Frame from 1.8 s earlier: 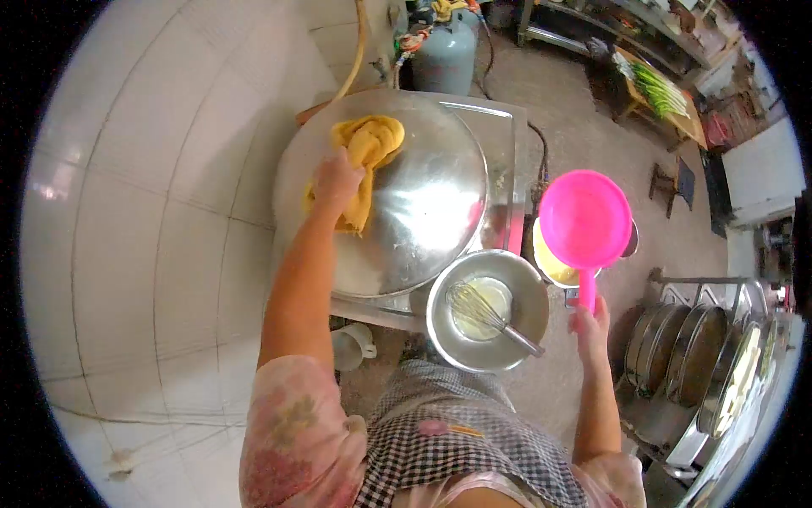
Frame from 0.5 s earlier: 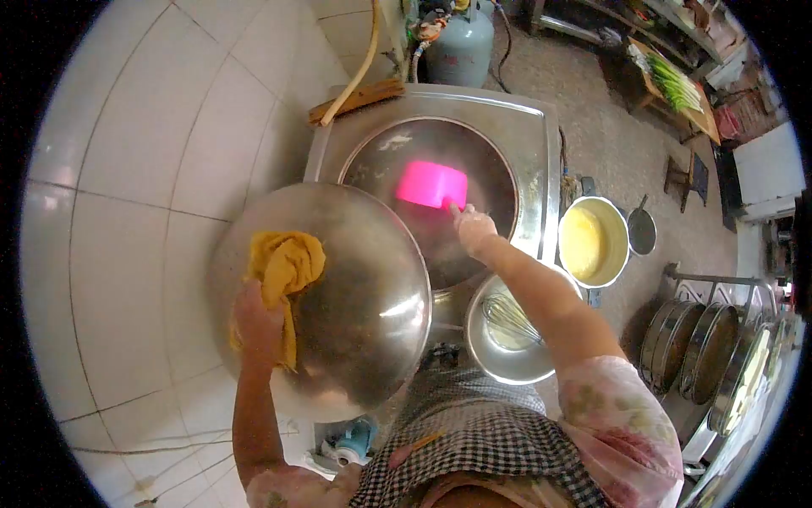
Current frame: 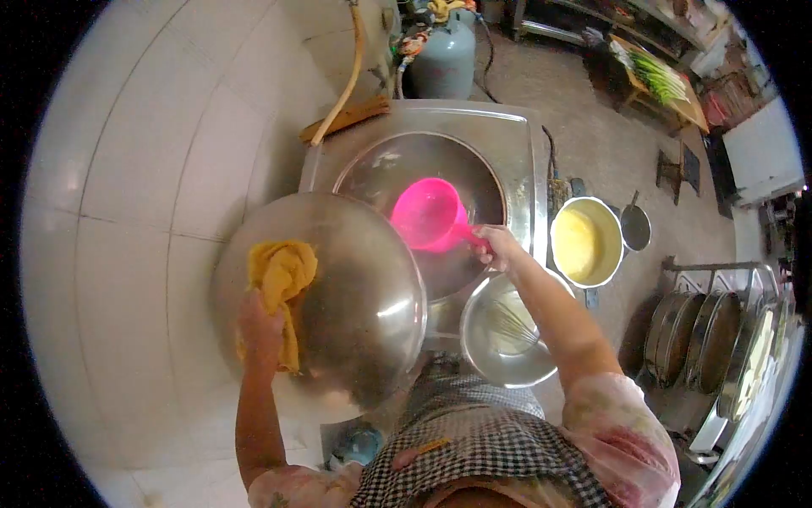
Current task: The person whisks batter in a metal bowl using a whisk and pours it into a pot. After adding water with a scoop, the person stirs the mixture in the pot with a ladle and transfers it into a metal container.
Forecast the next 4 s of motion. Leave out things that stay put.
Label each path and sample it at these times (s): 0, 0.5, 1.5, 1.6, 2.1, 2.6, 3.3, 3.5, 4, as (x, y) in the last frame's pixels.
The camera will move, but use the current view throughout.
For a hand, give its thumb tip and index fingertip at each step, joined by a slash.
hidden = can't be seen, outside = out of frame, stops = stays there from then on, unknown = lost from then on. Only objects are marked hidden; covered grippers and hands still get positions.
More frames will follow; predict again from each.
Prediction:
large domed steel lid: (320, 306) (357, 243) (417, 218) stops
yellow cloth: (279, 290) (330, 221) (390, 199) stops
pink plastic water scoop: (431, 216) (543, 195) (608, 316) (607, 319) (596, 327) (596, 332) (635, 309) (624, 312) (684, 310)
steel mixing bowl: (514, 328) (514, 328) (515, 326) (515, 327) (514, 332) (514, 330) (514, 328) (526, 330) (575, 331)
metal balloon whisk: (523, 329) (523, 329) (514, 323) (515, 324) (520, 321) (524, 325) (512, 321) (524, 325) (554, 334)
left hand: (278, 309)/(262, 294) (325, 235)/(308, 216) (505, 377)/(502, 368) (507, 377)/(501, 368) (497, 381)/(490, 378) (492, 380)/(487, 375) (496, 373)/(489, 362) (507, 372)/(500, 361) (563, 371)/(561, 356)
right hand: (476, 232)/(469, 232) (608, 261)/(594, 247) (662, 385)/(656, 359) (660, 388)/(655, 361) (639, 408)/(642, 377) (638, 410)/(632, 390) (678, 380)/(671, 359) (676, 380)/(667, 358) (708, 378)/(700, 357)

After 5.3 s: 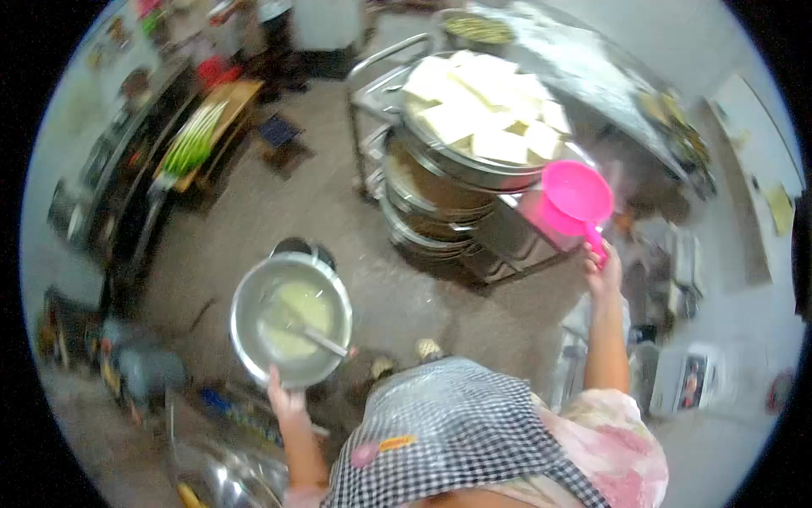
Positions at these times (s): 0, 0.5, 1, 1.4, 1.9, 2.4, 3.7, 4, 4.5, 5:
pink plastic water scoop: (576, 201) (557, 209) (557, 209) (557, 209) (557, 209) (557, 209) (557, 209) (557, 209) (553, 211) (416, 268)
steel mixing bowl: (291, 320) (302, 317) (273, 360) (214, 402) (197, 402) (213, 395) (297, 352) (282, 343) (210, 377) (226, 472)
metal balloon whisk: (307, 331) (316, 321) (276, 360) (313, 336) (388, 338) (388, 334) (304, 364) (296, 363) (234, 390) (245, 476)
left hand: (274, 364)/(280, 354) (293, 365)/(290, 358) (284, 402)/(279, 398) (240, 433)/(233, 434) (219, 429)/(212, 432) (229, 421)/(221, 424) (292, 390)/(293, 382) (281, 388)/(285, 381) (224, 420)/(225, 413) (251, 504)/(251, 499)
right hand: (604, 240)/(597, 236) (561, 251)/(534, 251) (320, 365)/(295, 350) (358, 346)/(335, 331) (420, 353)/(409, 336) (421, 349)/(414, 334) (320, 375)/(317, 359) (471, 295)/(459, 300) (555, 240)/(553, 243) (446, 320)/(446, 321)

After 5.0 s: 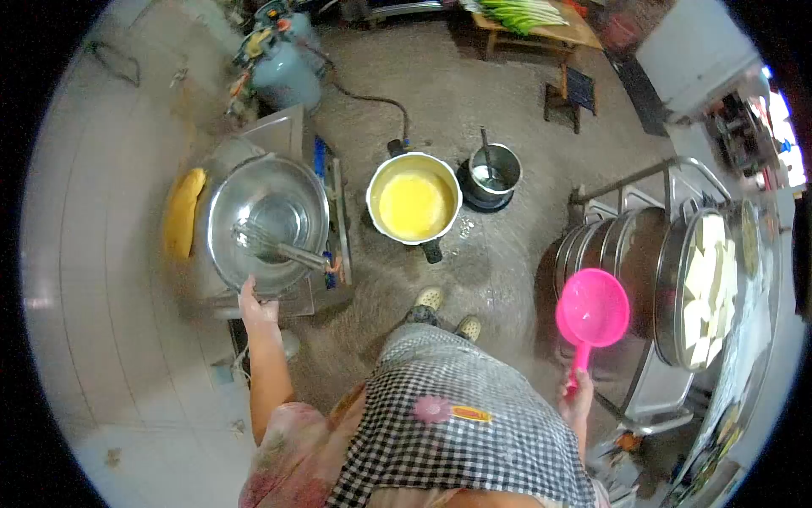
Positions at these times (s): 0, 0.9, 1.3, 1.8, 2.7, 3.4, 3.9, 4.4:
pink plastic water scoop: (593, 311) (466, 149) (497, 218) (583, 254) (608, 87) (574, 21) (562, 8) outside
steel mixing bowl: (268, 226) (261, 318) (264, 311) (339, 224) (474, 39) outside outside outside
metal balloon whisk: (279, 249) (280, 331) (282, 329) (351, 245) (486, 55) outside outside outside
left hand: (250, 274)/(252, 269) (260, 362)/(263, 356) (270, 359)/(270, 348) (322, 276)/(323, 271) (470, 59)/(465, 60) outside outside outside
right hand: (581, 368)/(577, 367) (502, 228)/(502, 194) (501, 259)/(501, 261) (593, 298)/(587, 301) (627, 101)/(623, 102) (589, 24)/(585, 27) (566, 3)/(562, 5) outside

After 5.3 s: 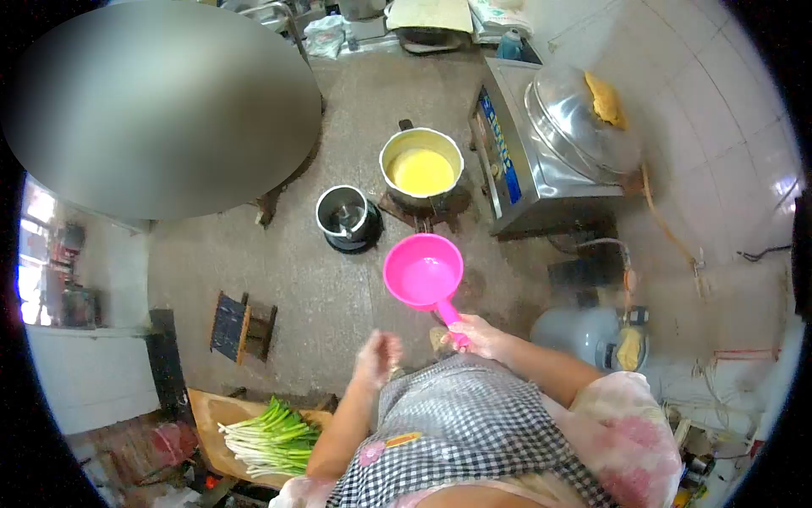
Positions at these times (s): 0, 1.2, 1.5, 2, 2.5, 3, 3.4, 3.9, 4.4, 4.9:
large domed steel lid: (586, 121) (586, 121) (589, 124) (558, 116) (507, 101) (516, 103) (519, 97) (585, 123) (583, 111) (583, 111)
yellow cloth: (605, 102) (605, 102) (613, 100) (576, 88) (523, 73) (529, 73) (538, 72) (611, 101) stops
pink plastic water scoop: (424, 273) (660, 158) (679, 181) (658, 156) (583, 128) (582, 129) (600, 124) (664, 129) (592, 87) (470, 121)
left hand: (372, 331)/(385, 338) (610, 117)/(598, 108) (614, 107)/(606, 96) (576, 87)/(569, 78) (524, 72)/(513, 56) (530, 72)/(517, 56) (541, 70)/(528, 59) (615, 103)/(605, 96) (504, 159)/(494, 144) (377, 385)/(358, 387)
right hand: (449, 326)/(445, 325) (643, 172)/(638, 175) (665, 197)/(659, 198) (654, 176)/(653, 176) (593, 146)/(597, 140) (585, 143)/(587, 141) (617, 143)/(611, 144) (681, 159)/(674, 157) (631, 115)/(619, 114) (481, 143)/(482, 132)

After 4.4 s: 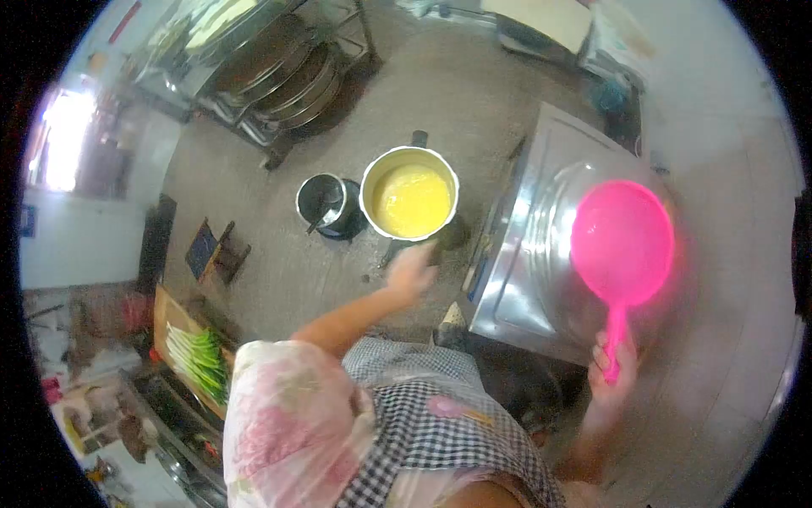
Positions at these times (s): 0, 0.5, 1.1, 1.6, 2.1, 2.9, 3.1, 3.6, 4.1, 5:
pink plastic water scoop: (622, 245) (449, 186) (526, 132) (566, 132) stops
long-handled steel ladle: (321, 213) (321, 213) (321, 213) (321, 213) (318, 211) (372, 197) (407, 209) (397, 206) (425, 200) (384, 207)
left hand: (431, 270)/(433, 245) (255, 375)/(245, 366) (253, 366)/(247, 357) (269, 344)/(264, 337) (252, 319)/(250, 311) (263, 324)/(265, 319) (271, 322)/(272, 315) (282, 319)/(284, 312) (281, 316)/(282, 309) (274, 320)/(276, 315)
right hand: (622, 342)/(617, 318) (430, 228)/(446, 212) (493, 171)/(503, 165) (522, 179)/(507, 171) (306, 222)/(309, 229) (353, 254)/(363, 240) (402, 252)/(406, 232) (407, 242)/(404, 221) (424, 231)/(428, 216) (377, 244)/(377, 244)

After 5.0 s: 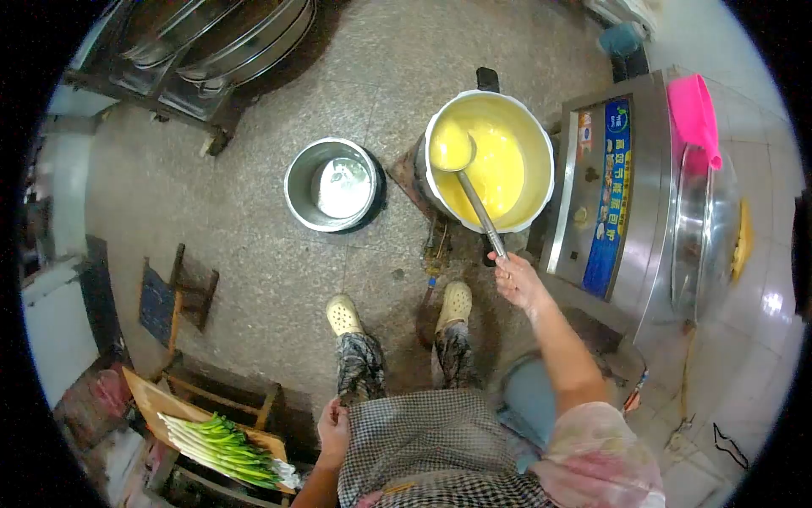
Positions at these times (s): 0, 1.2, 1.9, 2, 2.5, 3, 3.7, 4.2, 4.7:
long-handled steel ladle: (469, 188) (508, 219) (514, 175) (515, 193) (463, 201) (542, 190) (525, 208) (290, 209) hidden
left hand: (343, 410)/(338, 398) (344, 405)/(340, 394) (340, 404)/(336, 394) (341, 404)/(337, 393) (343, 411)/(338, 400) (357, 407)/(352, 396) (291, 425)/(288, 415) (216, 463)/(218, 458) (104, 375)/(112, 373)
right hand: (500, 258)/(495, 256) (565, 285)/(557, 257) (553, 221)/(545, 199) (555, 232)/(547, 215) (501, 261)/(498, 244) (556, 299)/(566, 269) (529, 302)/(545, 275) (324, 227)/(321, 233) (157, 163)/(159, 162)

